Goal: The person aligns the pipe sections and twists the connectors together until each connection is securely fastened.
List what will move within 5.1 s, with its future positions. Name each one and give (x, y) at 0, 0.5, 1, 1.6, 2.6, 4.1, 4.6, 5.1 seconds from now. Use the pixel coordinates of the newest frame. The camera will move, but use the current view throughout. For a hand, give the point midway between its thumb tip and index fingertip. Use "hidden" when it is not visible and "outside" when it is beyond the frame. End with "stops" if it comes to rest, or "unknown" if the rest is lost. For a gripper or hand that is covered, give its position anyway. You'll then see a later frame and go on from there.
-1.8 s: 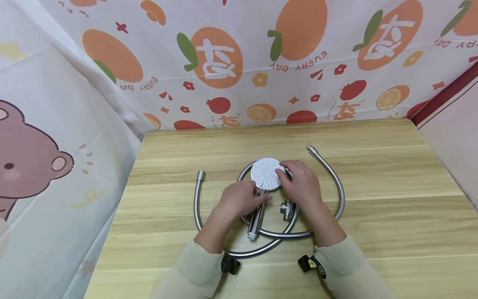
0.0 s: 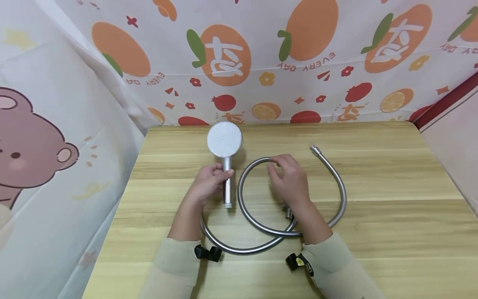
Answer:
chrome handheld shower head with white face: (226, 158) (183, 148) (171, 147) (168, 142) (168, 138) (154, 133) (156, 132) (159, 130)
left hand: (219, 172) (179, 160) (166, 159) (164, 151) (164, 144) (154, 139) stops
right hand: (256, 163) (212, 174) (182, 185) (183, 190) (192, 164) (176, 172) (176, 173) (174, 175)

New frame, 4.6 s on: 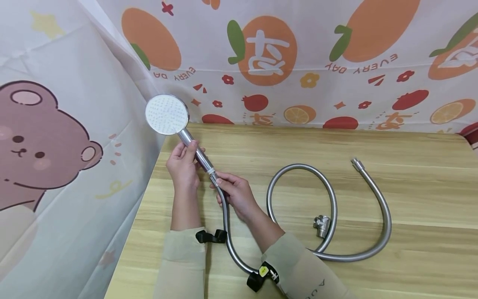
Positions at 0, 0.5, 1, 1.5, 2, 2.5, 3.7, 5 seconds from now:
chrome handheld shower head with white face: (181, 131) (185, 130) (194, 131) (199, 131) (196, 132) (194, 134) (197, 134) (198, 135)
left hand: (180, 139) (183, 138) (189, 138) (192, 139) (191, 141) (192, 146) stops
right hand: (201, 177) (199, 180) (193, 189) (197, 183) stops

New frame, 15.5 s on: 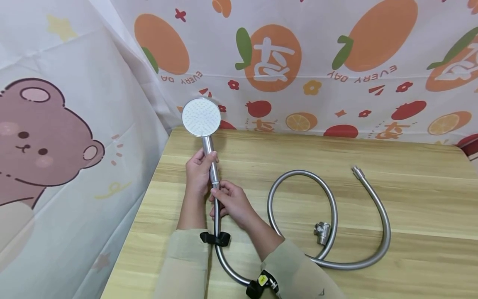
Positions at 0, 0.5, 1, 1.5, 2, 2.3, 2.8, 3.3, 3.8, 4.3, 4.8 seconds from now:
right hand: (198, 189) (199, 187) (200, 187) (198, 187) (198, 185) (199, 185) (200, 182) (199, 183) (200, 181) stops

